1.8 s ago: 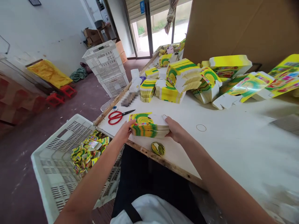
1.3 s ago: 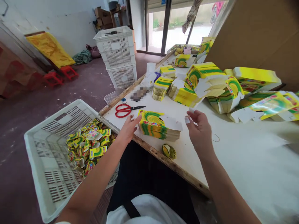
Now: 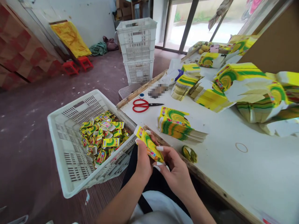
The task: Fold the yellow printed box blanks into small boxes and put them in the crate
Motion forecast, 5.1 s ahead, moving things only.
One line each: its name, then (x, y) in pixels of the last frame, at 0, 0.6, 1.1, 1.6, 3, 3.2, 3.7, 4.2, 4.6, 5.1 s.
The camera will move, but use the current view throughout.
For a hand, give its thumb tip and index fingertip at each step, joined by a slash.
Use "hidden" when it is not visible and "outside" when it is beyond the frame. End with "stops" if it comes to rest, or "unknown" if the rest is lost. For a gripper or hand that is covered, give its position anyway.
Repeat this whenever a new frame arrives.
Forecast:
yellow printed box: (149, 145) (171, 150) (173, 156) (167, 158) (156, 151) (153, 147) (153, 147) (151, 146) (164, 144) (170, 151)
left hand: (137, 138)/(152, 138) (146, 154)/(146, 126) (172, 168)/(170, 144) (167, 160)/(169, 139) unknown
right hand: (156, 161)/(157, 152) (191, 154)/(178, 155) (178, 153)/(171, 139) (172, 160)/(168, 143) (176, 160)/(180, 141) (171, 160)/(173, 144) (162, 159)/(170, 142) (162, 159)/(157, 150) (173, 155)/(171, 147) (185, 147)/(181, 143)

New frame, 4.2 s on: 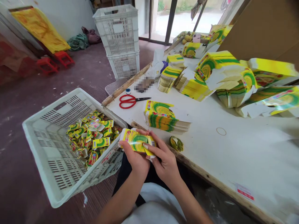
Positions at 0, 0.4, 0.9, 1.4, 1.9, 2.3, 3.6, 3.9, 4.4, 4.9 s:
yellow printed box: (138, 142) (151, 138) (156, 145) (104, 125) stops
yellow printed box: hidden hidden hidden (161, 109) (152, 119) (137, 140) (152, 152) (152, 139) (149, 137) (153, 141)
left hand: (120, 139)/(141, 134) (145, 134)/(144, 132) (158, 144)/(159, 142) (105, 135)/(110, 133) (138, 141)/(140, 131) (123, 138)/(137, 134) (158, 155)/(156, 135) (154, 147)/(139, 130) (144, 136)/(143, 135) (150, 142)/(149, 139)
right hand: (150, 153)/(143, 146) (160, 148)/(157, 141) (170, 139)/(166, 135) (173, 118)/(170, 106) (163, 130)/(166, 114) (146, 153)/(145, 142) (155, 154)/(150, 136) (169, 144)/(170, 129) (162, 147)/(154, 139) (162, 148)/(159, 133)

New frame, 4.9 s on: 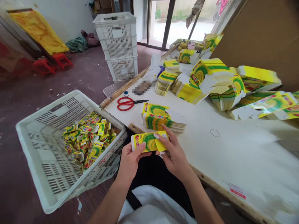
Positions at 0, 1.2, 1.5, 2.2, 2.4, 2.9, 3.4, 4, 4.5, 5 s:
yellow printed box: (149, 142) (151, 143) (96, 126) hidden hidden hidden hidden hidden hidden hidden
yellow printed box: hidden hidden (157, 111) (121, 144) (132, 141) (149, 139) (156, 155) (149, 141) (146, 145) (126, 139)
left hand: (146, 143)/(146, 141) (144, 143)/(143, 141) (98, 136)/(105, 133) (116, 138)/(130, 137) (119, 140)/(134, 137) (145, 157)/(130, 129) (156, 163)/(156, 143) (148, 147)/(138, 133) (139, 138)/(135, 134) unknown
right hand: (158, 148)/(155, 134) (161, 140)/(167, 125) (169, 120)/(169, 108) (138, 159)/(139, 142) (142, 154)/(141, 143) (164, 145)/(151, 148) (155, 146)/(152, 132) (161, 147)/(164, 129) (157, 151)/(153, 143) (171, 120)/(171, 106)

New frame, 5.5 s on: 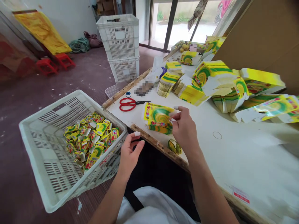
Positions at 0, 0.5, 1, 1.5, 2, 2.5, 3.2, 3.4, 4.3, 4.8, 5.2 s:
yellow printed box: (159, 115) (132, 145) (134, 144) (147, 142) (152, 146) (159, 153) (153, 146) (151, 146) (152, 146) (120, 140) (91, 135)
yellow printed box: hidden hidden hidden hidden hidden hidden hidden hidden hidden (159, 111) (136, 140)
left hand: (143, 140)/(139, 134) (123, 138)/(136, 134) (126, 139)/(135, 136) (140, 136)/(139, 133) (155, 161)/(148, 135) (158, 160)/(157, 143) (153, 152)/(145, 135) (153, 154)/(146, 139) (148, 151)/(145, 138) (125, 133)/(124, 133) (129, 142)/(137, 131)
right hand: (175, 122)/(172, 109) (143, 160)/(146, 140) (147, 161)/(139, 147) (159, 144)/(150, 139) (160, 152)/(152, 149) (158, 146)/(154, 132) (163, 151)/(157, 140) (160, 151)/(152, 144) (155, 149)/(161, 129) (170, 119)/(167, 108) (152, 147)/(153, 130)

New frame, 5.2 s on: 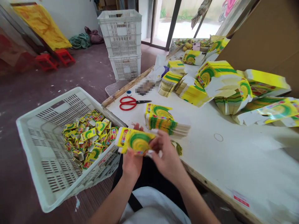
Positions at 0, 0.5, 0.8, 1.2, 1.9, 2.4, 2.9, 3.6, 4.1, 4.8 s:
yellow printed box: (136, 141) (148, 147) (154, 141) (157, 150) (150, 156) (154, 148) (136, 136) hidden hidden hidden
yellow printed box: hidden hidden hidden hidden hidden hidden hidden (157, 118) (137, 144) (149, 142)
left hand: (129, 144)/(138, 132) (146, 143)/(143, 138) (139, 148)/(123, 129) (156, 161)/(153, 140) (156, 161)/(159, 149) (153, 158)/(148, 141) (141, 145)/(131, 133) (138, 143)/(139, 134) (131, 141)/(138, 139) (130, 156)/(118, 130)
right hand: (152, 149)/(154, 131) (156, 151)/(152, 146) (171, 145)/(159, 144) (162, 145)/(175, 128) (153, 158)/(146, 142) (165, 152)/(155, 145) (157, 148)/(169, 126) (166, 132)/(170, 115) (144, 158)/(144, 145) (164, 148)/(154, 150)

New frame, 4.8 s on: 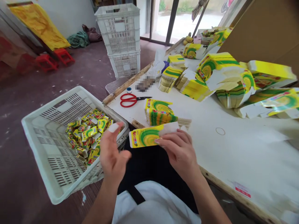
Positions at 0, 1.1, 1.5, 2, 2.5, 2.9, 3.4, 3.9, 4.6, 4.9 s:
yellow printed box: (150, 136) (156, 150) (153, 142) (153, 142) (158, 145) (107, 120) (101, 129) stops
yellow printed box: hidden hidden hidden hidden hidden hidden (163, 107) (133, 138) (151, 143) (158, 143)
left hand: (131, 149)/(120, 125) (156, 159)/(159, 142) (147, 149)/(146, 136) (153, 150)/(150, 136) (160, 154)/(154, 139) (113, 128)/(111, 125) (140, 136)/(138, 129) (121, 137)/(135, 133) (154, 154)/(142, 128) (160, 156)/(152, 135)
right hand: (165, 142)/(155, 144) (152, 154)/(153, 133) (163, 147)/(162, 131) (162, 150)/(156, 142) (160, 150)/(164, 132) (167, 122)/(174, 105) (170, 119)/(174, 105) (141, 154)/(142, 140) (163, 147)/(153, 151) (164, 140)/(170, 125)

